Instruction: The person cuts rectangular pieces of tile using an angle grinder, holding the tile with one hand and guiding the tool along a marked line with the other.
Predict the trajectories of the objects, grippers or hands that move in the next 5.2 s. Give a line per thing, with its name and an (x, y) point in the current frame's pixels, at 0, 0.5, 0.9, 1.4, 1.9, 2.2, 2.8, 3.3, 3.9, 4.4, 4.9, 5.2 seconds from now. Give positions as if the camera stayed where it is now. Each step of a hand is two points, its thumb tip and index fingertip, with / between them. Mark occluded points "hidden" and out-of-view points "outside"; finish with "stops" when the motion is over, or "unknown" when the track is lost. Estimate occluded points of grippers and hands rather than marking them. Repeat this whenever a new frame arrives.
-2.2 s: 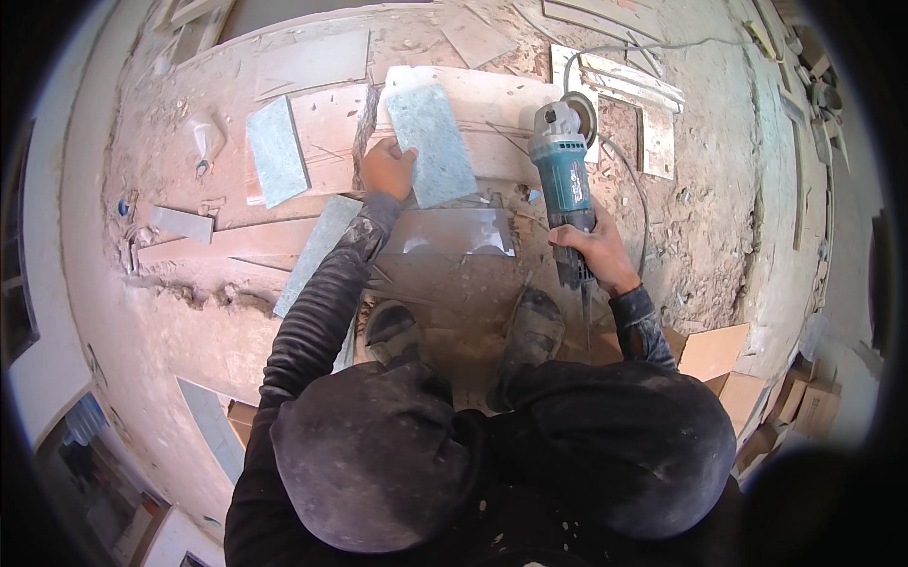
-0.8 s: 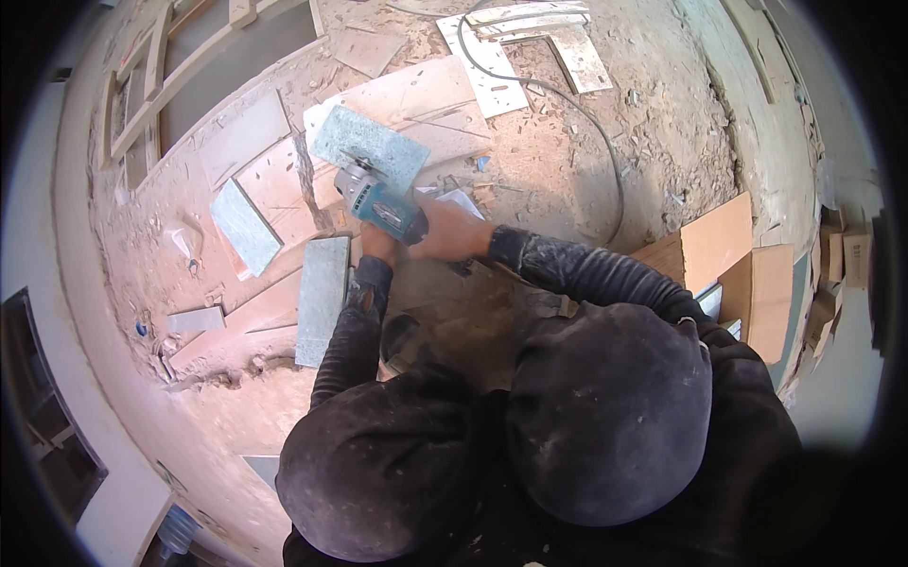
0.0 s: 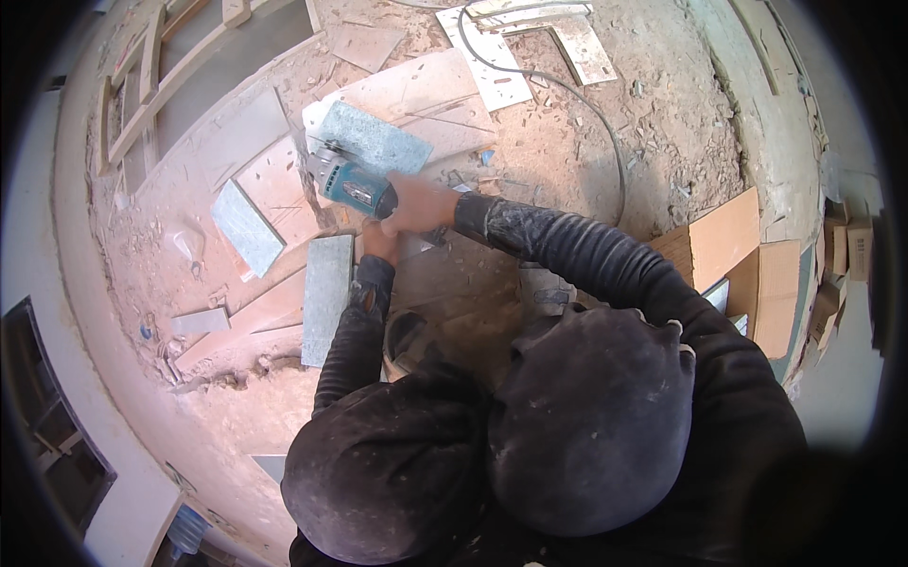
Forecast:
teal angle grinder: (355, 184) (402, 198) (356, 170) (410, 189) (369, 160) (422, 176) (344, 185) (396, 193) (443, 163) (448, 157) (457, 148) (461, 144)
blue-grey rectangular tile: (376, 142) (370, 139) (381, 135) (369, 138) (375, 129) (359, 137) (343, 136) (346, 138) (244, 214) (241, 231) stops
left hand: (398, 211)/(397, 200) (399, 206)/(401, 197) (397, 207)/(402, 204) (399, 208)/(404, 203) (398, 205)/(403, 199) (403, 198)/(409, 195) (351, 209)/(356, 207) (355, 205)/(359, 203) (266, 255)/(268, 250) (257, 270)/(263, 268) (316, 273)/(293, 282) (355, 290)/(311, 273)
right hand: (391, 228)/(392, 189) (436, 240)/(434, 200) (390, 218)/(396, 178) (441, 232)/(441, 195) (404, 203)/(411, 166) (459, 217)/(451, 172) (392, 218)/(381, 180) (440, 229)/(426, 186) (481, 221)/(464, 169) (486, 218)/(469, 167) (489, 207)/(479, 161) (489, 200)/(484, 158)

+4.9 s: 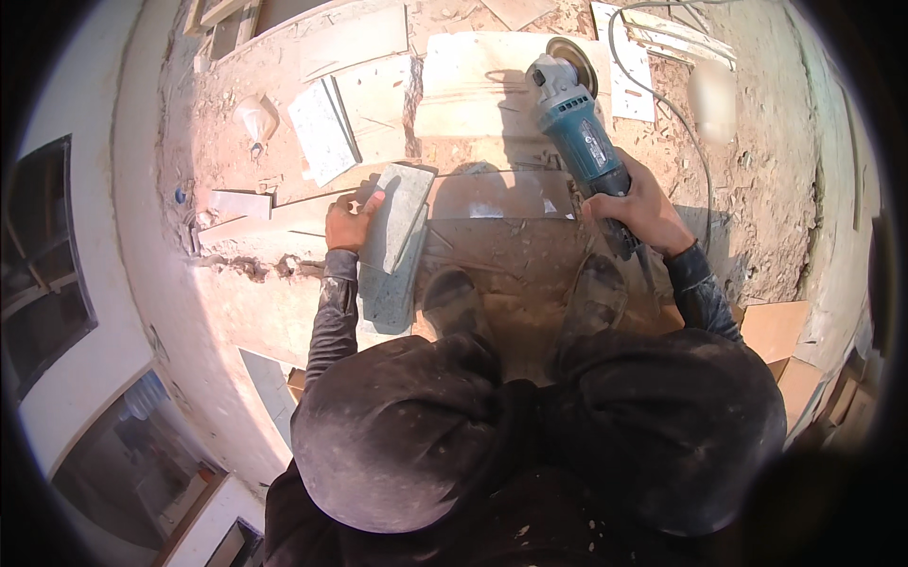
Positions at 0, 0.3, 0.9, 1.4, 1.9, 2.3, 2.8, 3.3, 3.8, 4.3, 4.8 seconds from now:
teal angle grinder: (580, 137) (586, 136) (597, 125) (600, 126) (599, 124) (597, 122) (606, 120) stops
blue-grey rectangular tile: (396, 220) (398, 210) (380, 180) (389, 133) (385, 135) (379, 137) (407, 125) (418, 124) (423, 127) (417, 118) (419, 112)
left hand: (380, 197)/(351, 196) (413, 228)/(375, 195) (365, 186)/(406, 149) (329, 136)/(416, 92) (334, 138)/(418, 95) (371, 132)/(429, 103) (397, 128)/(400, 115) (394, 129)/(393, 118) (398, 128)/(401, 118) (408, 131)/(410, 116) (403, 136)/(404, 118)
right hand: (590, 206)/(593, 158) (593, 199)/(599, 158) (604, 192)/(604, 159) (605, 190)/(607, 163) (604, 189)/(606, 163) (605, 189)/(606, 162) (609, 188)/(612, 158) stops

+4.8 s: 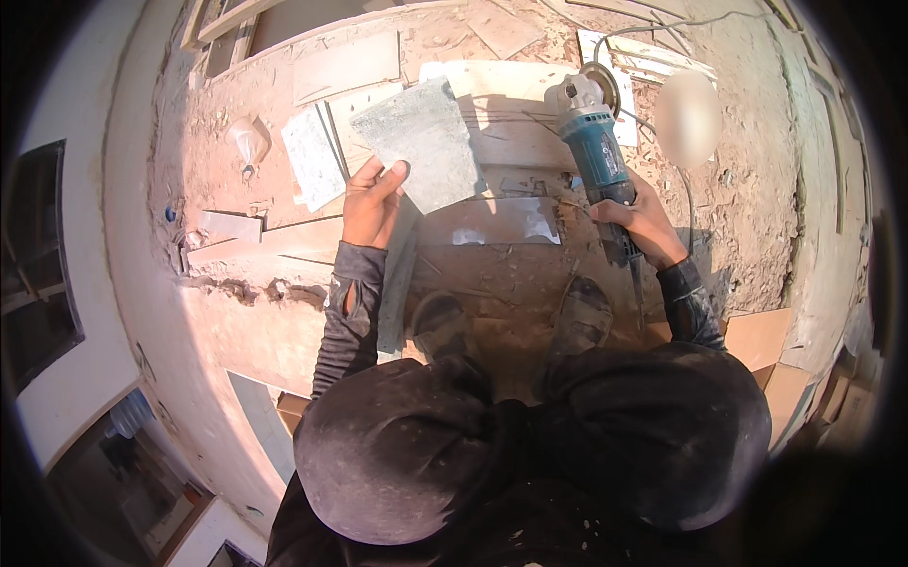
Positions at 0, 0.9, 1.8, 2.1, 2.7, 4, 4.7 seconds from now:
teal angle grinder: (594, 147) (590, 151) (565, 155) (539, 156) (511, 170) (459, 201) (478, 193)
blue-grey rectangular tile: (420, 143) (466, 141) (463, 137) (465, 141) (452, 133) (469, 136) (466, 128)
left hand: (398, 164)/(399, 146) (439, 135)/(426, 138) (456, 199)/(459, 196) (460, 204)/(468, 199) (459, 199)/(466, 198) (466, 208)/(463, 194) (457, 213)/(465, 208)
right hand: (598, 210)/(599, 185) (593, 213)/(594, 182) (568, 213)/(569, 182) (547, 220)/(552, 187) (520, 236)/(528, 195) (472, 256)/(485, 219) (496, 248)/(505, 211)

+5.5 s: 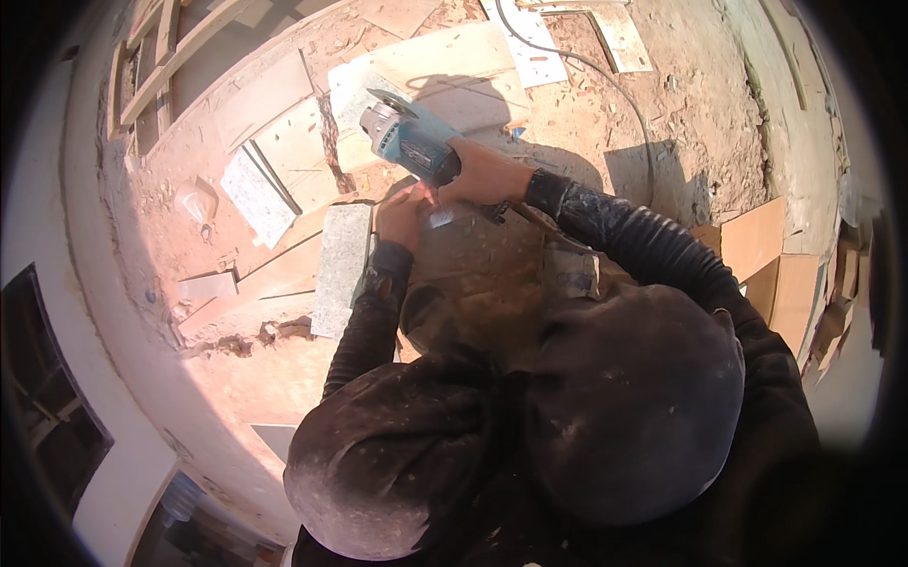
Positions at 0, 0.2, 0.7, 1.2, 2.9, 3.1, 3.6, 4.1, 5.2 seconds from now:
teal angle grinder: (410, 145) (447, 170) (405, 140) (449, 157) (485, 142) (488, 140) (493, 140) (500, 139) (513, 113)
blue-grey rectangular tile: (380, 102) (391, 112) (385, 97) (383, 109) (301, 155) (255, 188) (252, 207) stops
blue-grey rectangular tile: (340, 269) (340, 269) (340, 269) (340, 269) (340, 269) (340, 269) (340, 269) (336, 260) (300, 208)
left hand: (419, 189)/(424, 185) (420, 185)/(429, 189) (418, 186)/(425, 187) (423, 183)/(427, 181) (318, 202)/(318, 196) (286, 222)/(287, 218) (279, 242)/(284, 241) (370, 251)/(323, 247) (270, 227)/(335, 164)
right hand: (440, 197)/(444, 159) (476, 220)/(479, 181) (437, 193)/(447, 158) (486, 205)/(483, 162) (517, 204)/(510, 147) (522, 204)/(515, 147) (528, 202)/(517, 151) (530, 200)/(519, 149) (541, 184)/(534, 150)

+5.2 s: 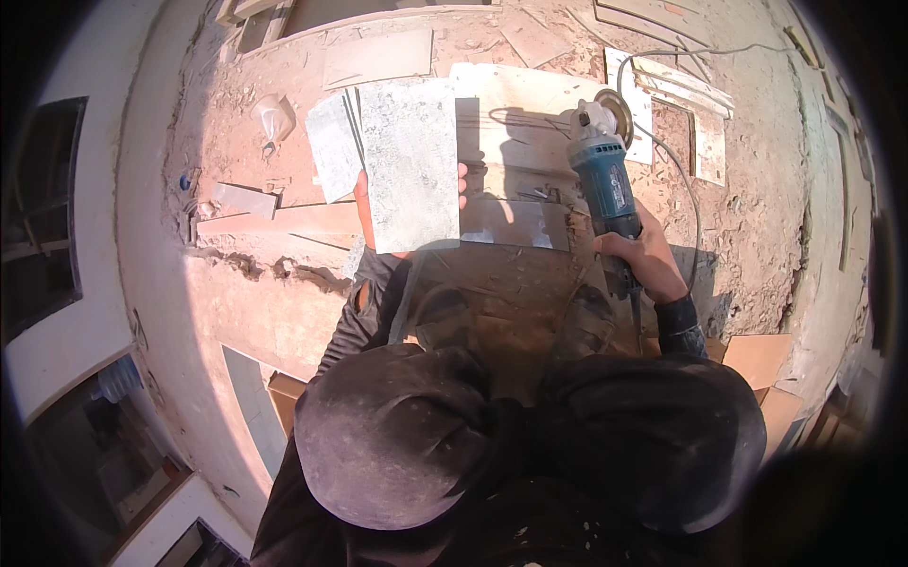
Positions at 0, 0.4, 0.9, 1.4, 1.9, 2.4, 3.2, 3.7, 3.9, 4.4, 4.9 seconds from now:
teal angle grinder: (603, 174) (602, 179) (601, 178) (606, 178) (603, 177) (606, 175) (608, 175) (599, 176) (573, 173) (489, 176) (485, 188)
blue-grey rectangular tile: (410, 164) (411, 143) (403, 140) (432, 129) (417, 117) (423, 102) (498, 127) stops
left hand: (351, 170)/(434, 145) (345, 146)/(430, 116) (340, 154)/(430, 119) (401, 131)/(417, 118) (381, 115)/(393, 103) (404, 125)/(406, 111) (479, 133)/(469, 129) (473, 170)/(472, 167) (486, 190)/(491, 189) (498, 203)/(497, 194) (494, 196)/(495, 183)
right hand: (601, 242)/(606, 212) (601, 240)/(605, 215) (602, 242)/(603, 213) (603, 240)/(605, 213) (602, 237)/(605, 210) (604, 239)/(606, 211) (602, 235)/(607, 205) (595, 236)/(599, 205) (570, 230)/(582, 195) (489, 237)/(513, 195) (486, 243)/(506, 207)

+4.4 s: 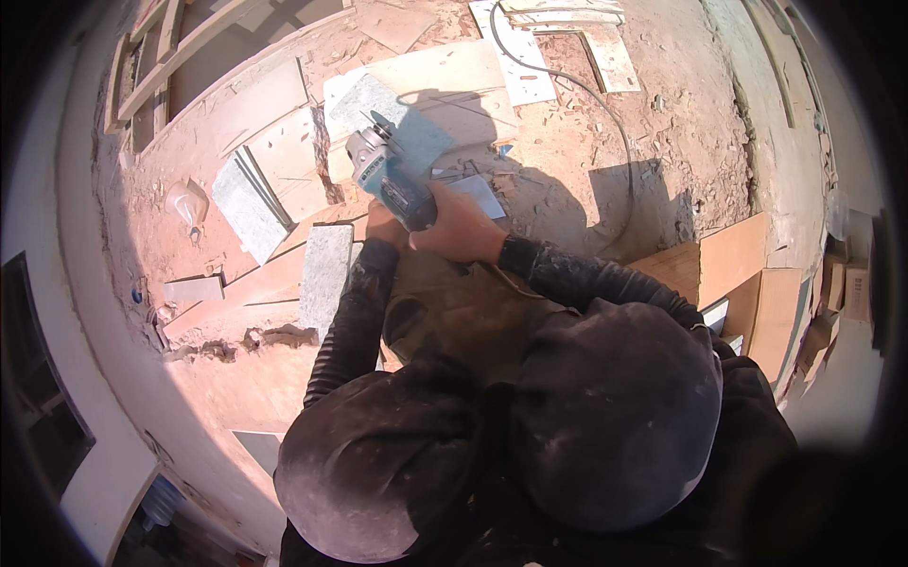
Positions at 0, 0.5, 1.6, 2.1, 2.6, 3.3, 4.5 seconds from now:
teal angle grinder: (392, 179) (393, 191) (409, 180) (380, 149) (412, 162) (393, 139) (379, 157)
blue-grey rectangular tile: (389, 123) (390, 122) (376, 114) (401, 120) (378, 112) (391, 108) (372, 112)
left hand: (418, 197)/(415, 188) (412, 191)/(409, 178) (407, 199)/(409, 194) (408, 195)/(411, 187) (401, 190)/(407, 192) (400, 190)/(407, 187) (370, 186)/(376, 187)
right hand: (415, 238)/(424, 186) (414, 245)/(422, 200) (436, 231)/(446, 193) (400, 206)/(420, 173) (443, 216)/(448, 177) (420, 191)/(427, 153) (420, 202)/(416, 162)

